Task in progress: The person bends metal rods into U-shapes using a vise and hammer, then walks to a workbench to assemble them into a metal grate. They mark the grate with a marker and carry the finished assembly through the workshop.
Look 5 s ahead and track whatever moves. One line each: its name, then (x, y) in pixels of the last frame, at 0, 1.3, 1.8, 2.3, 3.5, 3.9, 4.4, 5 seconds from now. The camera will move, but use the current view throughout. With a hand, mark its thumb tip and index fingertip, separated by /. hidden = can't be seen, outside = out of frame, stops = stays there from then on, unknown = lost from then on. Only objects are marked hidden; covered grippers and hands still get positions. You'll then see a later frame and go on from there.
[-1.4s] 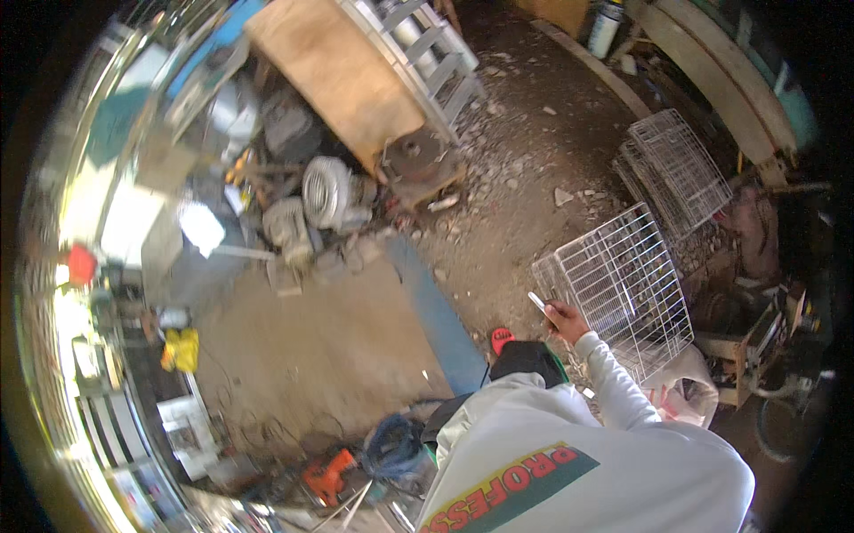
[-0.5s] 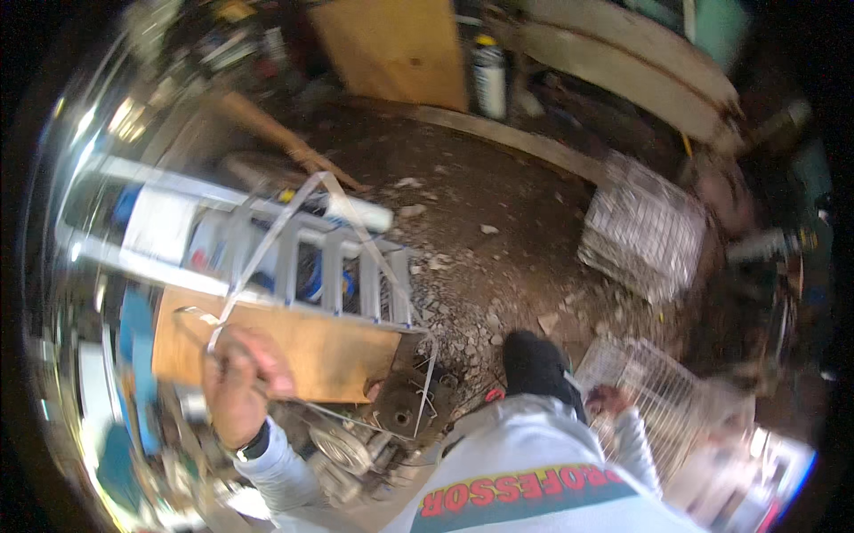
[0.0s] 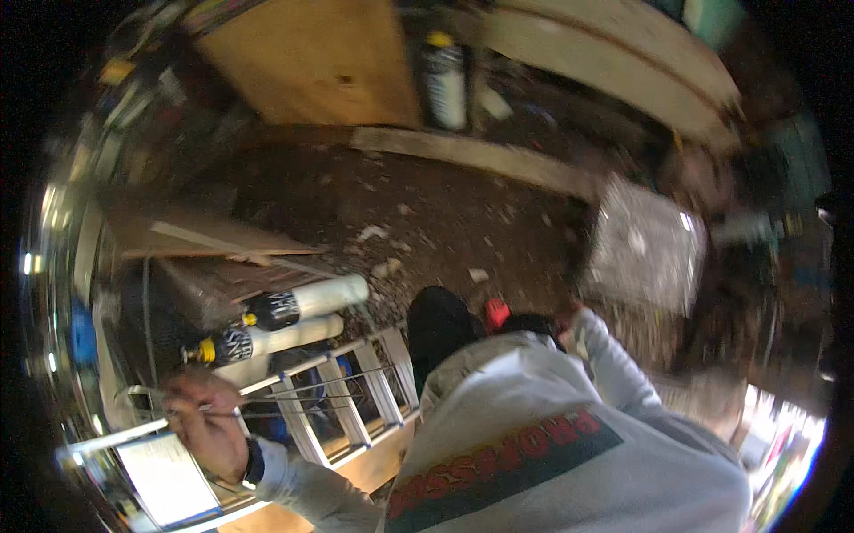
rectangular metal rod frame: (247, 360) (122, 121) (115, 124) (105, 127) (103, 136) (105, 128) (111, 116) (132, 98)
U-shaped metal rod: (227, 397) (128, 117) (120, 120) (104, 126) (97, 143) (99, 133) (108, 117) (127, 93)
left hand: (170, 396)/(189, 387) (126, 120)/(129, 119) (118, 117)/(122, 118) (104, 126)/(106, 126) (94, 141)/(95, 141) (97, 131)/(99, 131) (106, 115)/(108, 115) (128, 101)/(131, 100)
right hand: (559, 319)/(556, 318) (252, 104)/(253, 105) (183, 116)/(186, 117) (130, 126)/(131, 124) (110, 127)/(110, 128) (112, 127)/(114, 124) (113, 122)/(115, 121) (130, 103)/(132, 102)

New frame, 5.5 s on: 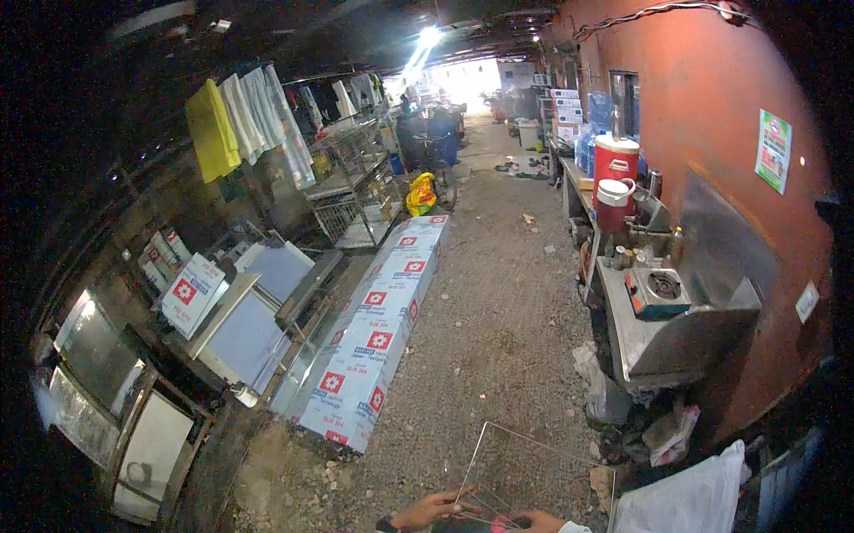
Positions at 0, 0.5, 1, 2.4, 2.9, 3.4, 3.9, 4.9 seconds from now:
rectangular metal rod frame: (536, 486) (519, 326) (508, 249) (491, 143) (484, 136) (485, 142) (479, 106) (480, 99)
U-shaped metal rod: (487, 510) (487, 339) (485, 249) (487, 143) (483, 135) (480, 135) (472, 105) (483, 96)
left hand: (459, 507)/(469, 498) (462, 341)/(470, 340) (466, 248)/(473, 254) (477, 139)/(481, 141) (480, 133)/(482, 135) (471, 132)/(472, 134) (469, 100)/(471, 102) (482, 93)/(483, 94)
right hand: outside/(509, 520) (507, 361)/(515, 362) (501, 262)/(505, 267) (495, 147)/(495, 151) (487, 135)/(488, 140) (489, 148)/(490, 151) (489, 106)/(489, 108) (482, 100)/(481, 101)

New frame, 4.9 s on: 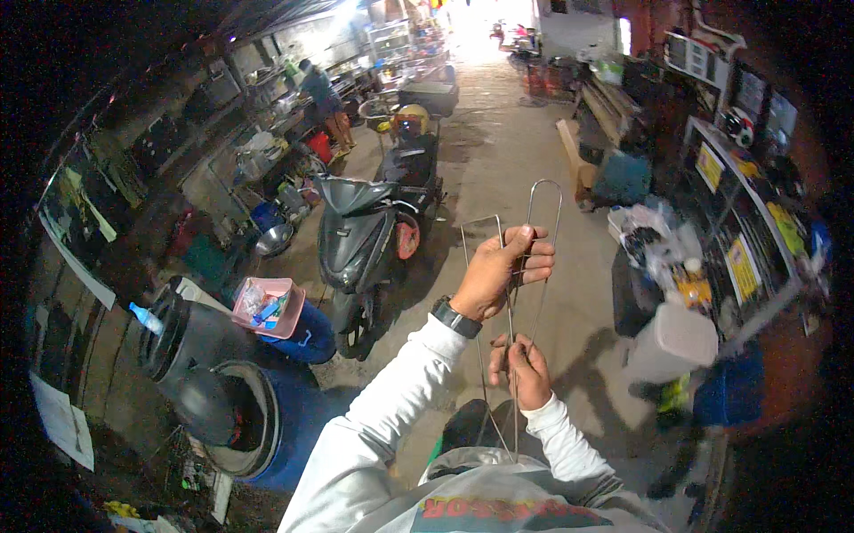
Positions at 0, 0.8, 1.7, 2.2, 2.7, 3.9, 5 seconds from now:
rectangular metal rod frame: (491, 340) (547, 121) (499, 66) (496, 63) (490, 65) (475, 55) (481, 51)
U-shaped metal rod: (534, 293) (561, 120) (496, 52) (486, 66) (480, 69) (468, 57) (476, 53)
left hand: (526, 229)/(543, 235) (537, 117)/(540, 120) (495, 45)/(495, 47) (480, 56)/(480, 57) (474, 63)/(477, 64) (464, 52)/(465, 53) (475, 47)/(476, 49)
right hand: (517, 342)/(497, 347) (561, 130)/(554, 131) (511, 78)/(510, 80) (512, 65)/(507, 68) (504, 66)/(501, 68) (485, 54)/(483, 56) (478, 46)/(480, 48)

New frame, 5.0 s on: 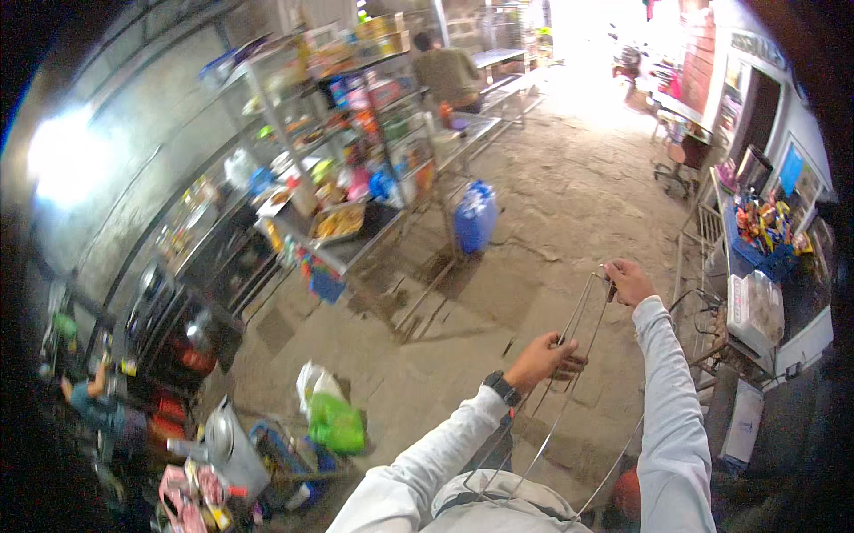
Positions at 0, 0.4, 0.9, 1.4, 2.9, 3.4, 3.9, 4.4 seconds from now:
rectangular metal rod frame: (587, 406) (656, 234) (686, 154) (674, 115) (636, 79) (596, 70) (568, 56) (532, 43)
U-shaped metal rod: (554, 386) (630, 215) (664, 139) (661, 108) (627, 74) (589, 65) (561, 53) (522, 38)
left hand: (577, 341)/(578, 349) (641, 207)/(643, 221) (664, 127)/(662, 137) (658, 110)/(653, 98) (603, 65)/(597, 66) (560, 58)/(558, 62) (531, 48)/(533, 51) (499, 40)/(500, 42)
right hand: (611, 269)/(612, 279) (682, 164)/(683, 178) (691, 113)/(691, 122) (680, 93)/(680, 100) (655, 73)/(655, 79) (623, 64)/(623, 67) (595, 51)/(596, 54) (543, 35)/(543, 38)

